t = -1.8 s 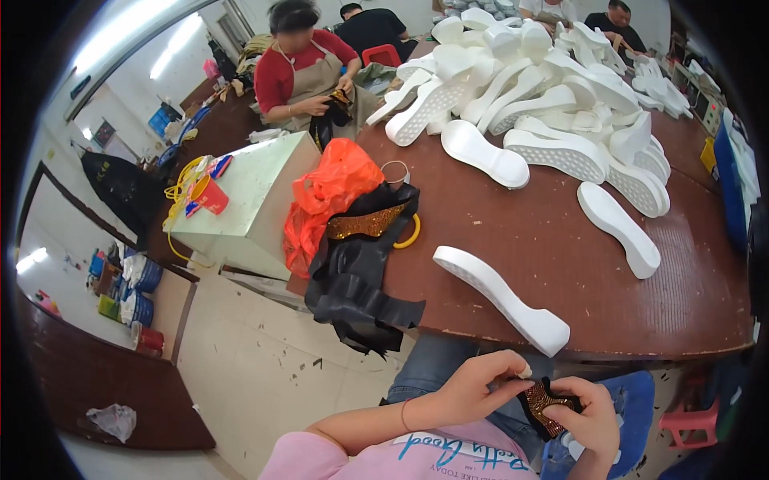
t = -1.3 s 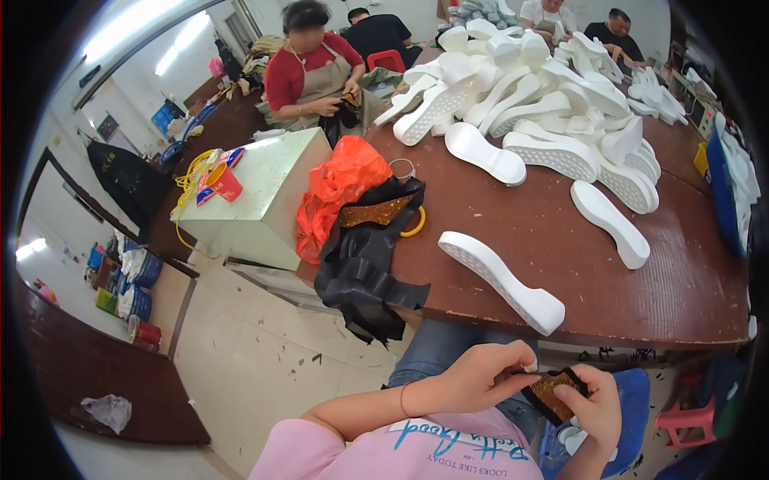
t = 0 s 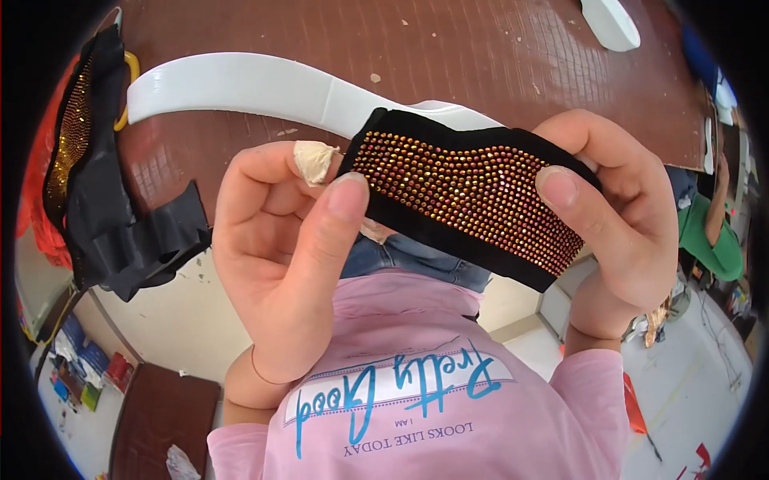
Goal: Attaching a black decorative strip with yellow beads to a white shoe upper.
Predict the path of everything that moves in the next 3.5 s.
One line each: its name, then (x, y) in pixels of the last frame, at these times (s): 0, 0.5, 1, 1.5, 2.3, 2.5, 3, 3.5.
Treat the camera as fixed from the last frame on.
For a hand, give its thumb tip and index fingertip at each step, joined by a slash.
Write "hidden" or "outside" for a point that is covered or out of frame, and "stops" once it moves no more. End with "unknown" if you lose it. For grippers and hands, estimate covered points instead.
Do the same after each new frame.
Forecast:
black strip with yellow beads: (469, 192) (471, 227) (469, 184) (482, 283) (564, 276) (496, 209) (431, 157) (427, 143)
left hand: (344, 194)/(309, 155) (354, 215)/(325, 178) (355, 197)/(321, 140) (395, 301)/(358, 228) (482, 277)/(462, 216) (427, 228)/(396, 185) (368, 172)/(344, 145) (363, 168)/(341, 137)
right hand: (549, 209)/(531, 168) (544, 239)/(537, 202) (561, 180)/(550, 159) (524, 316)/(509, 260) (565, 245)/(560, 219) (491, 155)/(472, 141) (428, 108)/(410, 97) (427, 102)/(402, 68)

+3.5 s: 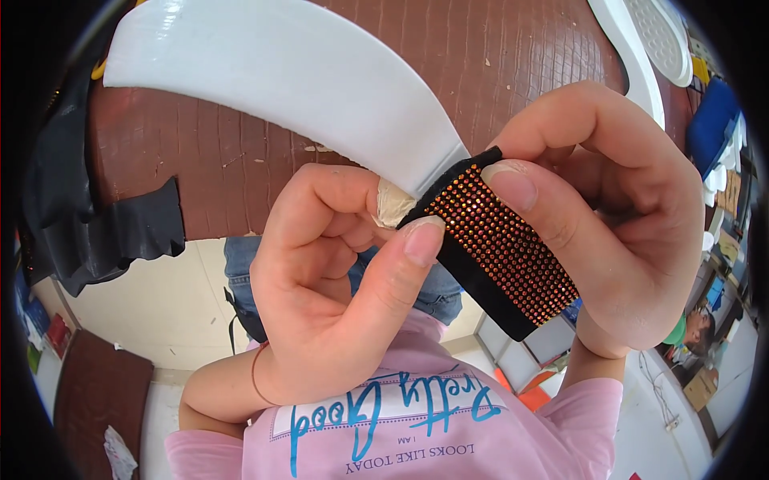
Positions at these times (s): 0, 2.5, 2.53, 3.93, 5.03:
black strip with yellow beads: (502, 246) (522, 233) (521, 231) (529, 238) (502, 228)
white wedge shoe sole: (373, 114) (373, 114) (373, 114) (463, 130) (451, 125)
left hand: (418, 245)/(396, 196) (437, 232)/(406, 165) (438, 231)/(403, 169) (439, 228)/(501, 254) (429, 193)/(522, 193)
right hand: (507, 192)/(502, 147) (536, 169)/(530, 140) (536, 168)/(529, 141) (512, 399)/(504, 358) (411, 309)/(522, 218)

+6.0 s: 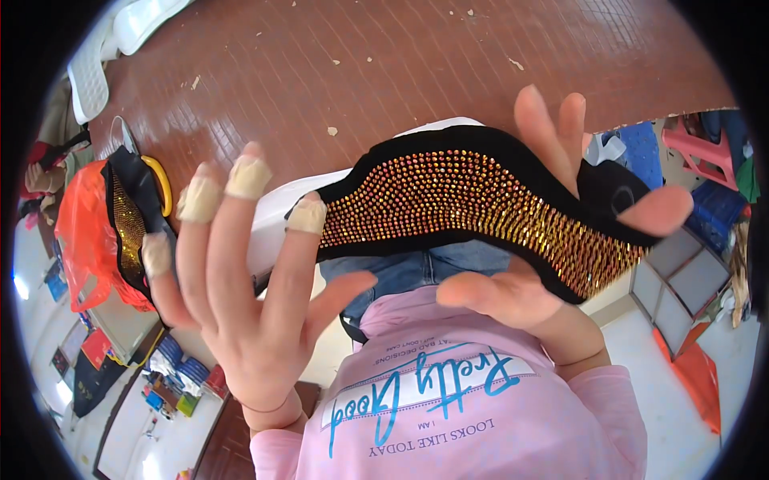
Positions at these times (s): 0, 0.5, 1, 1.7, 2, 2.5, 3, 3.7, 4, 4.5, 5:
black strip with yellow beads: (457, 194) (452, 210) (443, 190) (444, 198) (439, 198) (432, 191) (431, 191) (442, 195) (442, 191) (443, 184) (442, 177)
white wedge shoe sole: (315, 186) (350, 177) (311, 187) (315, 186) (312, 189) (310, 181) (323, 182) (327, 184) (322, 184) (320, 183) (328, 179)
left hand: (321, 246)/(302, 210) (354, 249)/(351, 241) (354, 251)/(358, 249) (345, 254)/(348, 247) (340, 252)/(352, 247) (351, 244)/(344, 219) (368, 245)/(335, 205) (370, 255)/(340, 220) (368, 246)/(340, 210) (374, 249)/(346, 212) (366, 239)/(341, 202)
right hand: (430, 268)/(550, 105) (426, 263)/(614, 183) (449, 221)/(650, 95) (501, 220)/(592, 98) (501, 218)/(569, 100) (511, 222)/(588, 94) (508, 219)/(584, 91) (489, 246)/(620, 98) (490, 214)/(584, 77) (504, 215)/(588, 90) (500, 190)/(566, 82)

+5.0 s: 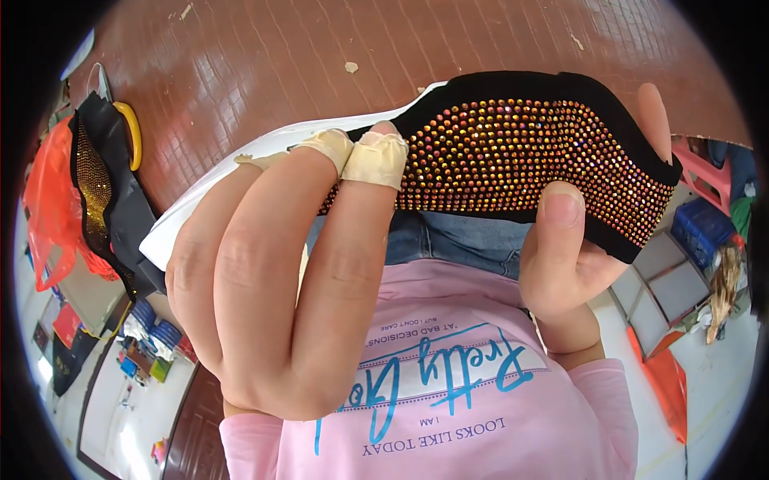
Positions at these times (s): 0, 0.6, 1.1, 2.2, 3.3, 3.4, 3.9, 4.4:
black strip with yellow beads: (511, 146) (522, 149) (517, 145) (479, 154) (491, 153) (495, 154) (498, 147) (500, 148)
white wedge shoe sole: (354, 122) (316, 124) (163, 247) (336, 134) (280, 176) (287, 171) (344, 132) (344, 132)
left hand: (390, 208)/(376, 155) (432, 223)/(391, 134) (428, 210)/(358, 98) (338, 172)/(277, 88) (349, 166)/(186, 127) (356, 151)/(192, 115) (387, 187)/(279, 119) (450, 278)/(367, 179)
right hand: (568, 177)/(645, 85) (570, 190)/(639, 84) (573, 185)/(635, 77) (581, 170)/(633, 79) (577, 172)/(625, 83) (575, 173)/(623, 84) (581, 176)/(626, 86) (577, 186)/(619, 87)

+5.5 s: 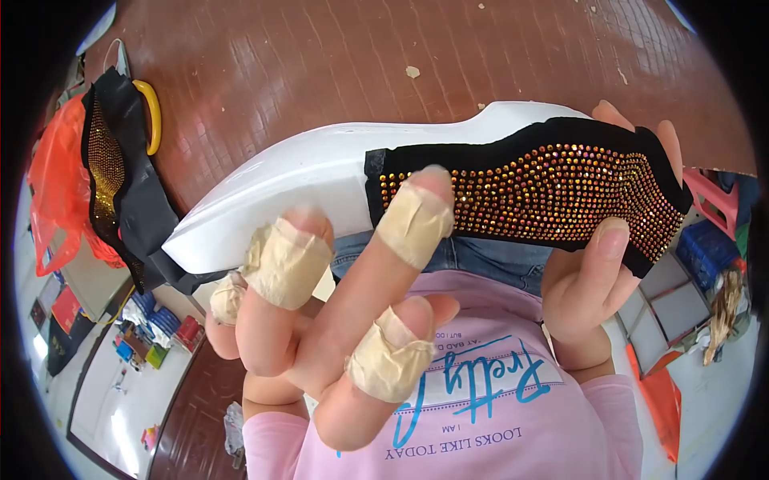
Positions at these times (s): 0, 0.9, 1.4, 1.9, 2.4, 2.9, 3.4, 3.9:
black strip with yellow beads: (541, 186) (552, 181) (593, 184) (608, 194) (586, 224) (602, 207) (590, 201) (588, 215)
white wedge shoe sole: (348, 168) (484, 136) (247, 240) (429, 143) (446, 152) (436, 139) (432, 135) (415, 138)
left hand: (410, 307)/(346, 318) (494, 215)/(455, 75) (513, 257)/(565, 153) (498, 249)/(586, 196) (503, 254)/(587, 231) (502, 265)/(570, 284) (503, 255)/(570, 228) (429, 219)/(516, 232)
right hand: (622, 223)/(657, 124) (637, 221)/(664, 128) (634, 221)/(667, 124) (632, 237)/(707, 164) (569, 356)/(715, 224) (629, 283)/(662, 140) (642, 276)/(693, 156) (638, 286)/(706, 186)

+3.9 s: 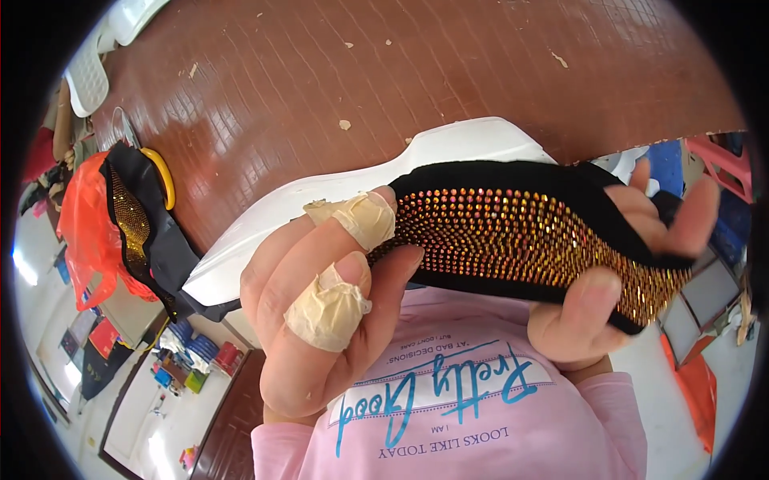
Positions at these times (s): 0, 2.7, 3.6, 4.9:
black strip with yellow beads: (499, 230) (529, 193) (548, 209) (540, 198)
white wedge shoe sole: (354, 186) (230, 282) (474, 129) (479, 130)
left hand: (374, 250)/(357, 271) (453, 248)/(462, 151) (487, 285)/(522, 132) (492, 251)/(459, 58)
right hand: (594, 288)/(677, 160) (564, 188)/(605, 142) (565, 209)/(653, 118) (548, 199)/(604, 107)

